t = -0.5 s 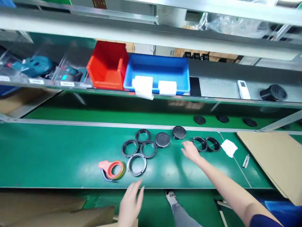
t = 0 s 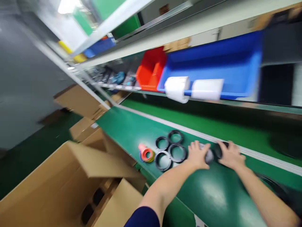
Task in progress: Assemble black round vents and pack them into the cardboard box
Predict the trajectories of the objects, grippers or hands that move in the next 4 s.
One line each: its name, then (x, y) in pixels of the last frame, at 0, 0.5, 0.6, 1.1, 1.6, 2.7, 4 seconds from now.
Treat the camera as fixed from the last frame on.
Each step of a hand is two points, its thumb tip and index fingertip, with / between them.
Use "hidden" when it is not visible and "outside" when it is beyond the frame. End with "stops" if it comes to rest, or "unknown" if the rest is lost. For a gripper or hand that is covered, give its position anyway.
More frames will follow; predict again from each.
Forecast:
black round vent: (206, 154) outside outside (95, 186) (104, 183) (110, 181) hidden
black round vent: (223, 151) (128, 203) (95, 222) (112, 171) (121, 170) (118, 169) hidden
left hand: (210, 172)/(209, 146) outside/(83, 211) (84, 223)/(68, 213) (110, 187)/(104, 178) (111, 179)/(111, 175) (113, 190)/(108, 186) (191, 181)/(189, 168)
right hand: (222, 159)/(219, 144) (129, 209)/(127, 189) (108, 220)/(104, 196) (116, 178)/(113, 167) (124, 172)/(122, 166) (114, 191)/(116, 189) (198, 218)/(202, 208)

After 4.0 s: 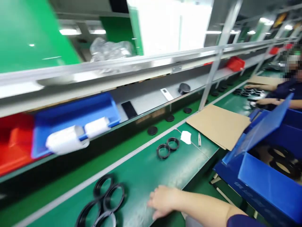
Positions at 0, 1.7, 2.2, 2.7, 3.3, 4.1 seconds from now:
black louvered vent cover: (152, 131) (152, 131) (152, 131) (144, 133) (143, 157) (156, 163)
right hand: (155, 216)/(153, 205) (154, 131)/(157, 130) (164, 138)/(163, 136) (145, 132)/(147, 134) (150, 146)/(147, 150) (161, 147)/(156, 157)

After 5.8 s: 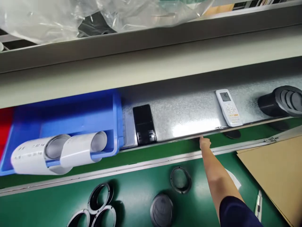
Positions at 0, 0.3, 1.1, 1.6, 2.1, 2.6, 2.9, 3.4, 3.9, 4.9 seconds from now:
black louvered vent cover: hidden (179, 146) outside outside outside outside outside outside outside outside

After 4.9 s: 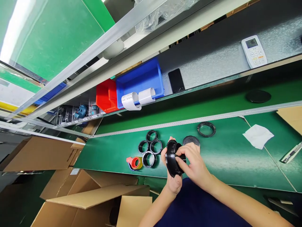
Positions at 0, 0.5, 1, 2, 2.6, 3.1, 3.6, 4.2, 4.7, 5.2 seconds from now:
black louvered vent cover: (174, 158) (176, 165) (181, 180) (169, 174) (175, 175) (179, 152) (184, 149) (182, 150) (181, 153) (176, 157)
left hand: (175, 181)/(169, 149) (179, 193)/(171, 156) (196, 212)/(176, 178) unknown
right hand: (178, 157)/(178, 158) (180, 164)/(181, 166) (186, 176)/(184, 180) (174, 179)/(177, 175) (183, 164)/(180, 167) (194, 141)/(188, 139) (192, 163)/(186, 153) (190, 155)/(186, 146) (187, 147)/(179, 147) (189, 150)/(179, 149)

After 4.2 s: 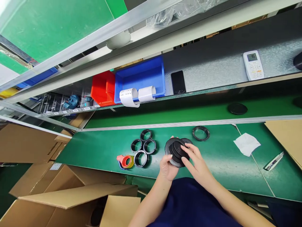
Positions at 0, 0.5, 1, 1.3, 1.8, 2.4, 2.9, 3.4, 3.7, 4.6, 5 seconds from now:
black louvered vent cover: (177, 152) (177, 155) (172, 158) (173, 158) (173, 156) (199, 132) (198, 131) (202, 132) stops
black louvered vent cover: (237, 108) (237, 108) (237, 108) (237, 108) (237, 108) (237, 108) (237, 108) (211, 107) (178, 132) (170, 160) (161, 160)
left hand: (172, 156)/(172, 139) (172, 164)/(168, 140) (160, 156)/(164, 141) (159, 153)/(165, 143) (166, 148)/(168, 143) (164, 150)/(165, 148) unknown
right hand: (186, 158)/(182, 148) (184, 149)/(176, 149) (187, 152)/(176, 151) (190, 153)/(179, 149) (168, 171)/(172, 146) (192, 137)/(198, 124) (197, 122)/(201, 117) (211, 107)/(211, 111) (182, 136)/(181, 143) (182, 150)/(172, 151) (164, 175)/(160, 158)

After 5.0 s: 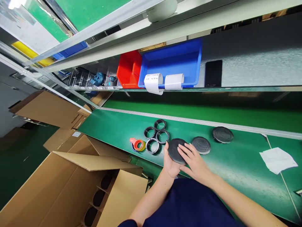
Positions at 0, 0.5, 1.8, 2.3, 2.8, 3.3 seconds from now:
black louvered vent cover: (201, 145) (201, 145) (201, 145) (171, 167) (133, 194) (111, 208)
black louvered vent cover: (178, 151) (163, 138) (170, 142) (179, 154) outside (100, 226)
left hand: (169, 144)/(179, 144) (157, 149)/(159, 150) (167, 151)/(164, 146) (189, 169)/(177, 148) outside outside/(95, 220)
right hand: (181, 166)/(178, 150) (163, 144)/(163, 130) (168, 140)/(169, 133) unknown

